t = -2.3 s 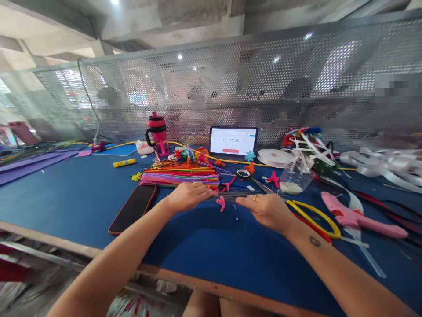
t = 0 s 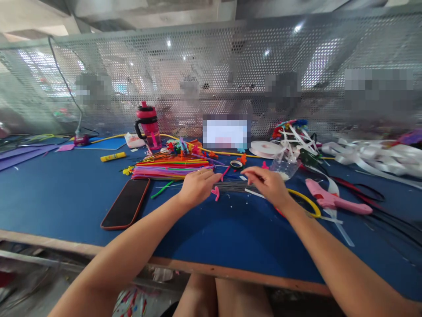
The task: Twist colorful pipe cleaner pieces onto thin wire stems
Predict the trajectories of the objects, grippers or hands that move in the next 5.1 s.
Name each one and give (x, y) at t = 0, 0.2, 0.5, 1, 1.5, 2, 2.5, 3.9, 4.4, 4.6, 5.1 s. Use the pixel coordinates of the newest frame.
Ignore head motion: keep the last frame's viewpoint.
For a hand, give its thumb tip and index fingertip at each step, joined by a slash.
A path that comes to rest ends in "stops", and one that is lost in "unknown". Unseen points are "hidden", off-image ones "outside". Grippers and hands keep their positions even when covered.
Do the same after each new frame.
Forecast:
green floral tape roll: (236, 165) (236, 165) (236, 165) (236, 165) (234, 165) (222, 185) (215, 179) (185, 172) (188, 186) stops
thin wire stem: hidden (234, 176) (234, 176) (232, 174) (214, 170) (215, 174) (209, 170) (185, 163) (189, 172) (203, 165) (226, 178)
green floral tape strip: hidden hidden hidden hidden hidden hidden hidden (311, 152) (270, 178) (248, 176) (239, 188)
left hand: (214, 181)/(222, 177) (210, 181)/(218, 179) (210, 182)/(219, 179) (211, 176)/(218, 171) (209, 173)/(215, 170) (218, 180)/(222, 171) (209, 173)/(212, 169) (182, 167)/(188, 166) (193, 188)/(193, 177) (204, 164)/(200, 169) (220, 178)/(212, 184)
right hand: (248, 175)/(242, 175) (257, 175)/(255, 179) (251, 175)/(254, 184) (253, 175)/(256, 182) (236, 168)/(236, 168) (226, 178)/(224, 183) (222, 189)/(222, 180) (330, 142)/(333, 143) (265, 156)/(264, 154) (248, 168)/(241, 168) (238, 177)/(236, 177)

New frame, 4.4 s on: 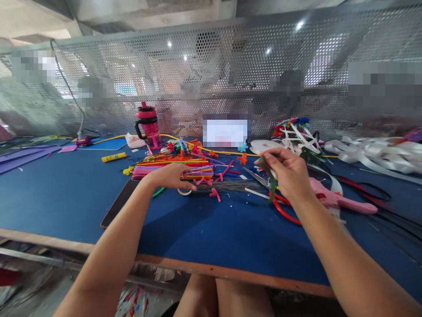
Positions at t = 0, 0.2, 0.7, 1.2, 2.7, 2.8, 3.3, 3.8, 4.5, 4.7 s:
thin wire stem: (189, 171) (202, 164) (225, 177) (226, 178) (222, 183) stops
green floral tape strip: (270, 176) (248, 175) (239, 187) (239, 186) (229, 187) stops
left hand: (193, 187)/(192, 176) (202, 163)/(199, 168) (219, 177)/(212, 183) (219, 178)/(211, 186) (220, 186)/(225, 188) (220, 186)/(226, 188) (222, 192)/(223, 194) (221, 191)/(222, 198) (221, 188)/(225, 191) (222, 189)/(225, 192)
right hand: (265, 155)/(264, 153) (247, 166)/(240, 167) (237, 175)/(236, 176) (238, 175)/(235, 175) (230, 185)/(226, 182) (231, 187)/(225, 181) (230, 191)/(223, 182) (227, 192)/(225, 183) (230, 186)/(230, 187) (231, 186)/(230, 186)

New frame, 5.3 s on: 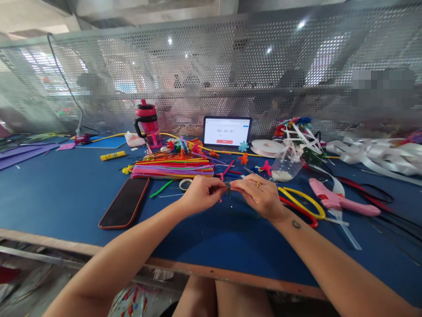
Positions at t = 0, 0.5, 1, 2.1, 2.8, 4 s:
left hand: (225, 190)/(227, 195) (227, 192)/(230, 189) (225, 192)/(230, 178) (222, 193)/(225, 196) (222, 189)/(230, 186) (219, 190)/(229, 189)
right hand: (237, 189)/(230, 187) (236, 188)/(232, 187) (234, 187)/(232, 189) (228, 189)/(230, 193) (234, 187)/(233, 186) (235, 188)/(233, 188)

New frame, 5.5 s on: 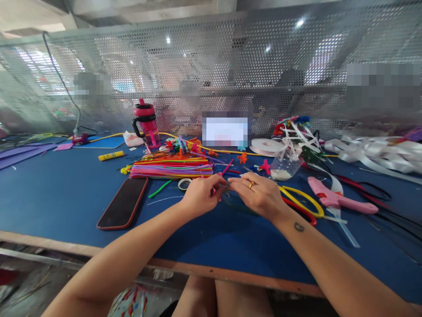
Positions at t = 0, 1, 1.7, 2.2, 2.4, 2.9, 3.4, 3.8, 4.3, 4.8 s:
right hand: (236, 187)/(229, 188) (235, 186)/(233, 187) (236, 185)/(230, 184) (232, 187)/(231, 185) (233, 187)/(232, 185) (232, 188)/(230, 186) (233, 188)/(230, 184) (235, 187)/(231, 186) (234, 186)/(228, 180) (233, 185)/(230, 178)

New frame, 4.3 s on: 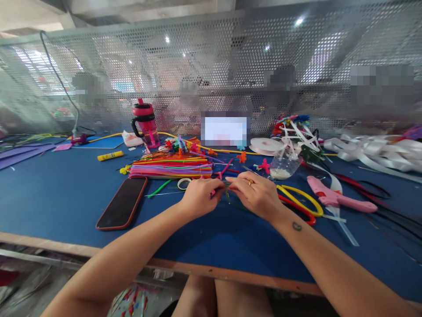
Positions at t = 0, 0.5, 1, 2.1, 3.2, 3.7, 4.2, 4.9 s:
left hand: (222, 190)/(224, 191) (220, 187)/(220, 186) (221, 186)/(219, 187) (221, 188)/(223, 188) (220, 188)/(223, 188) (220, 188)/(221, 188) (221, 187)/(222, 187) (217, 182)/(219, 183)
right hand: (233, 186)/(227, 179) (232, 184)/(230, 177) (232, 184)/(231, 179) (233, 185)/(231, 182) (234, 184)/(232, 182) (233, 184)/(232, 183) (231, 186)/(232, 184) (235, 182)/(236, 183)

